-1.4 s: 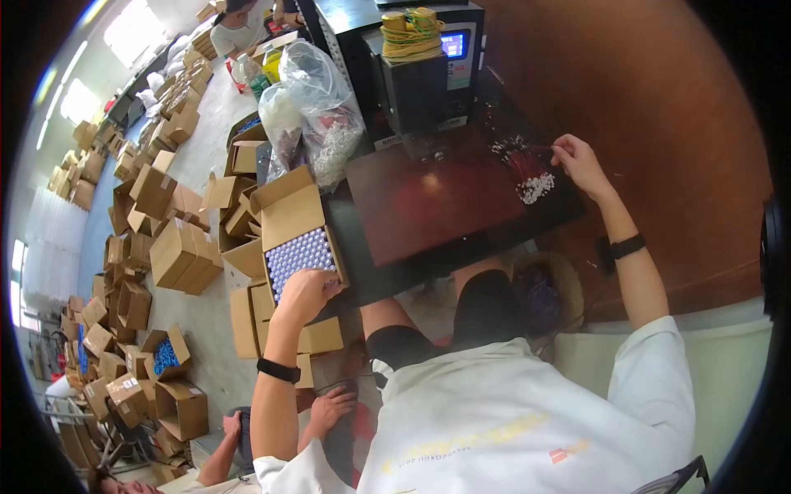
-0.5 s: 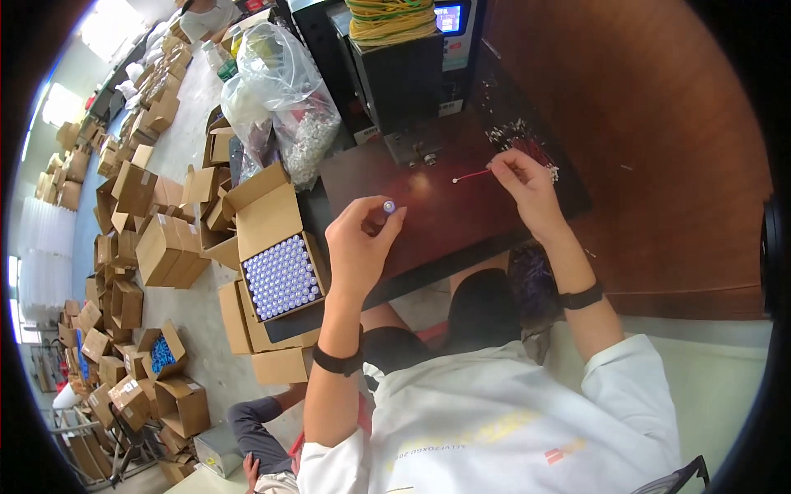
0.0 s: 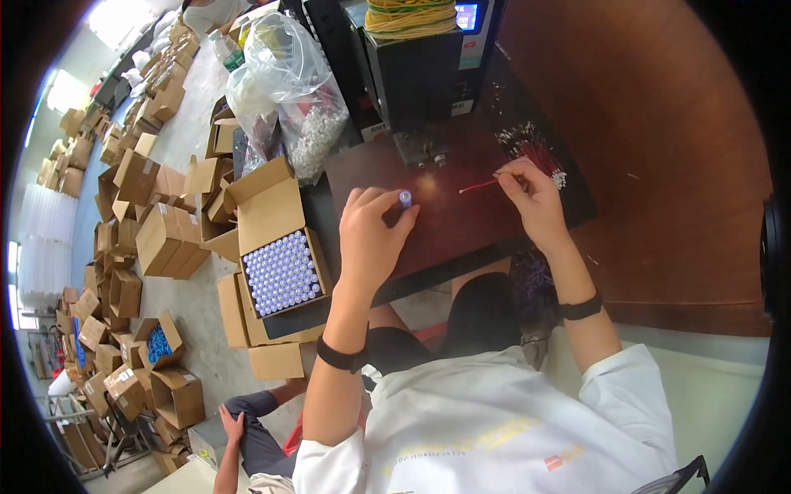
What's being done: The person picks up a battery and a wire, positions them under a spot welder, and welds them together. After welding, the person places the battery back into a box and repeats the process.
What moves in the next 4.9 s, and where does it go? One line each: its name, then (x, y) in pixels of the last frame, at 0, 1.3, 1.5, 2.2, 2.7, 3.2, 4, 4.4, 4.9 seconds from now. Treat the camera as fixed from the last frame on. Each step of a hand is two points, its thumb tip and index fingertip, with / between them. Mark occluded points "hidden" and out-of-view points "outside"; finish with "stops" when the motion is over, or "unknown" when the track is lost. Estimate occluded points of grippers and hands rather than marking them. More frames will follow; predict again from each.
purple cylindrical battery: (405, 199) (424, 171) stops
left hand: (414, 208)/(402, 196) (427, 181)/(416, 171) stops

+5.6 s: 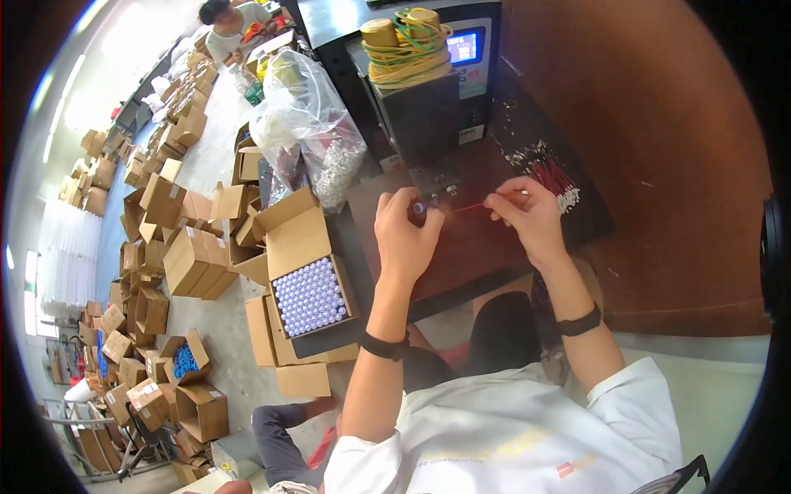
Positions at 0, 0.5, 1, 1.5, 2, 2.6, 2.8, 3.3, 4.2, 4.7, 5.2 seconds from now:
purple cylindrical battery: (419, 210) (438, 203) (437, 202) (439, 202) (445, 208) hidden hidden hidden hidden hidden hidden
red wire with white connector: (477, 206) (475, 193) (472, 190) (472, 191) (478, 197) hidden hidden hidden hidden hidden hidden
purple cylindrical battery: hidden hidden hidden hidden hidden hidden (327, 291) (321, 295) (415, 266) (421, 260) (423, 259)
red wire with white connector: hidden hidden hidden hidden hidden hidden hidden hidden (569, 223) (570, 224) (600, 212)
left hand: (432, 206)/(417, 204) (448, 209)/(436, 209) (444, 209)/(437, 203) (446, 208)/(437, 202) (451, 217)/(441, 206) (333, 297)/(329, 286) (331, 295)/(328, 283) (324, 298)/(325, 288) (416, 272)/(407, 256) (430, 265)/(422, 252) (431, 263)/(424, 253)
right hand: (491, 198)/(497, 189) (481, 188)/(497, 175) (478, 188)/(495, 171) (477, 189)/(494, 173) (489, 195)/(505, 179) (609, 291)/(614, 284) (584, 251)/(587, 249) (553, 210)/(558, 213) (575, 225)/(571, 223) (583, 230)/(580, 230) (613, 219)/(611, 221)

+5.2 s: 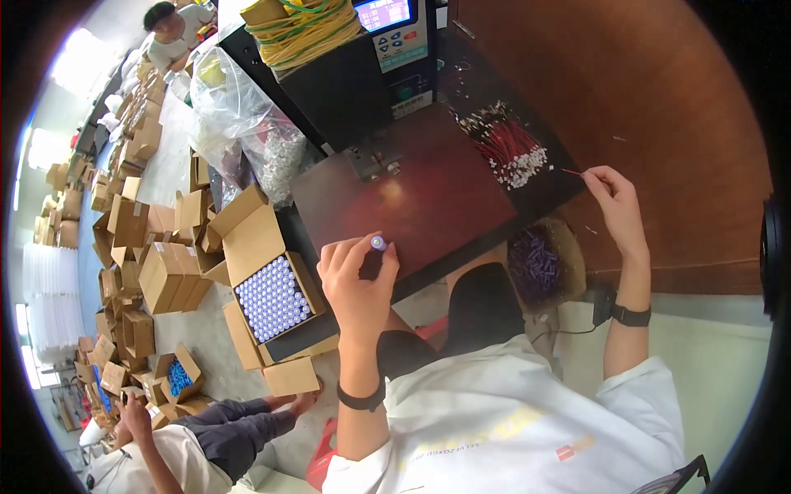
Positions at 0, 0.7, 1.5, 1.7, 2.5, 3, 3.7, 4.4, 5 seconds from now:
purple cylindrical battery: (378, 245) (383, 229) (389, 181) (390, 180) (387, 184) (386, 181) (388, 180) (582, 243) hidden
red wire with white connector: (572, 172) (592, 204) (436, 161) (437, 160) (428, 164) (415, 161) (415, 158) (595, 241) hidden
left hand: (387, 248)/(378, 239) (392, 235)/(381, 224) (396, 194)/(386, 182) (395, 192)/(387, 178) (393, 195)/(374, 188) (395, 186)/(385, 185) (398, 184)/(393, 175) (401, 206)/(402, 193) (333, 264)/(334, 251)
right hand: (588, 178)/(585, 181) (595, 194)/(594, 199) (439, 149)/(443, 157) (440, 147)/(441, 158) (438, 156)/(435, 147) (417, 166)/(423, 146) (416, 165)/(420, 144) (591, 244)/(596, 232) (559, 193)/(552, 178)

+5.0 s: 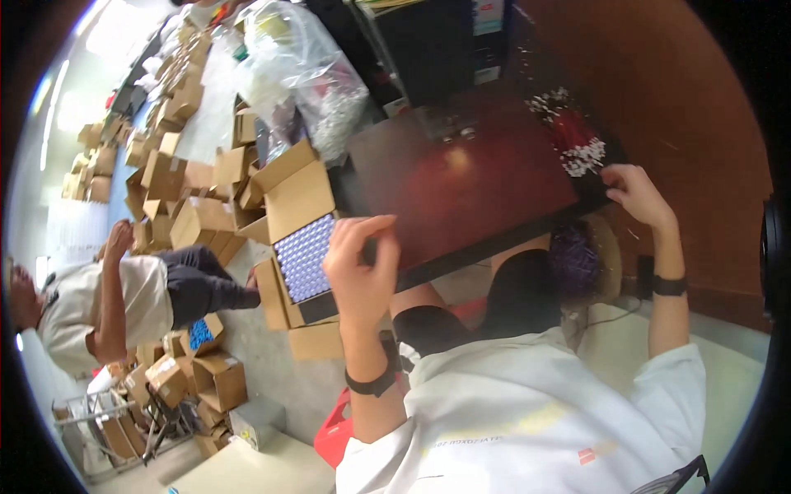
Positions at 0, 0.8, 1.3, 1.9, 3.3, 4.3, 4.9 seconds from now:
purple cylindrical battery: hidden (324, 240) (334, 221) (400, 196) (447, 153) (447, 153) (435, 167)
red wire with white connector: hidden (608, 148) (614, 152) (637, 163) (494, 100) (504, 101) (493, 121)
left hand: (384, 234)/(386, 220) (330, 249)/(326, 240) (330, 220)/(321, 210) (412, 202)/(399, 192) (451, 164)/(433, 152) (451, 163)/(434, 149) (443, 170)/(429, 163)
right hand: (611, 191)/(605, 175) (622, 150)/(621, 148) (629, 158)/(630, 155) (653, 172)/(645, 174) (499, 115)/(500, 128) (505, 114)/(504, 122) (511, 126)/(504, 138)

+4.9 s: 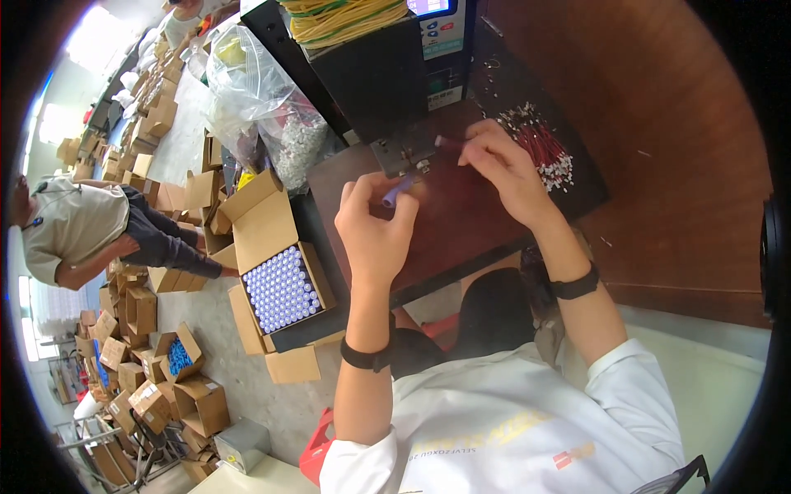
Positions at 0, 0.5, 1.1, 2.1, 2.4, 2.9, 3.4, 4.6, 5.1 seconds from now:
purple cylindrical battery: (397, 193) (410, 182) (409, 179) hidden hidden hidden hidden hidden hidden
red wire with white connector: (454, 143) (437, 169) (435, 165) hidden hidden hidden hidden hidden hidden
purple cylindrical battery: hidden hidden hidden hidden hidden (284, 270) (267, 270) (410, 177) (411, 178)
red wire with white connector: hidden hidden hidden hidden (564, 205) (562, 195) (591, 178) (457, 154) (453, 153)
left hand: (404, 195)/(390, 189) (418, 194)/(408, 188) (420, 191)/(405, 182) (408, 197)/(399, 200) (362, 210)/(360, 213) (294, 267)/(287, 257) (283, 255)/(278, 253) (408, 191)/(393, 182) (408, 191)/(396, 178)
right hand: (472, 149)/(466, 160) (447, 174)/(449, 179) (440, 174)/(443, 172) (557, 193)/(567, 191) (575, 212)/(571, 207) (577, 201)/(572, 199) (603, 184)/(603, 184) (469, 150)/(468, 150) (470, 149)/(469, 148)

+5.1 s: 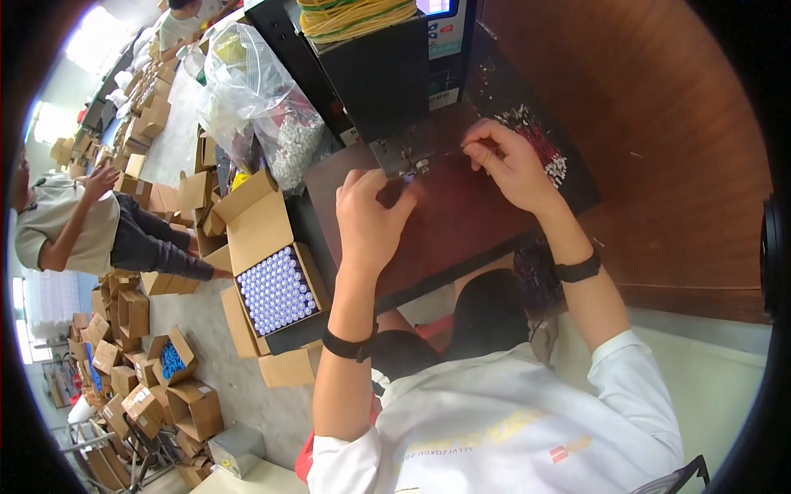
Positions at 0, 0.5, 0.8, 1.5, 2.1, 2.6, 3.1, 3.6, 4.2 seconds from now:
purple cylindrical battery: (408, 178) (408, 176) (407, 176) (405, 183) (385, 186) (408, 179) (407, 178) (559, 212) hidden
red wire with white connector: (450, 153) (447, 149) (446, 150) (448, 157) (435, 186) (437, 170) (432, 168) (578, 218) hidden
left hand: (405, 191)/(392, 178) (405, 191)/(392, 177) (404, 191)/(390, 178) (404, 192)/(386, 185) (399, 190)/(387, 184) (418, 186)/(404, 184) (417, 187)/(406, 178) (403, 203)/(410, 190) (363, 216)/(368, 205)
right hand: (468, 149)/(466, 148) (465, 145)/(463, 143) (463, 146)/(462, 144) (462, 157)/(462, 156) (448, 192)/(450, 193) (443, 170)/(444, 172) (439, 170)/(443, 172) (584, 219)/(582, 222) (552, 199)/(554, 193)

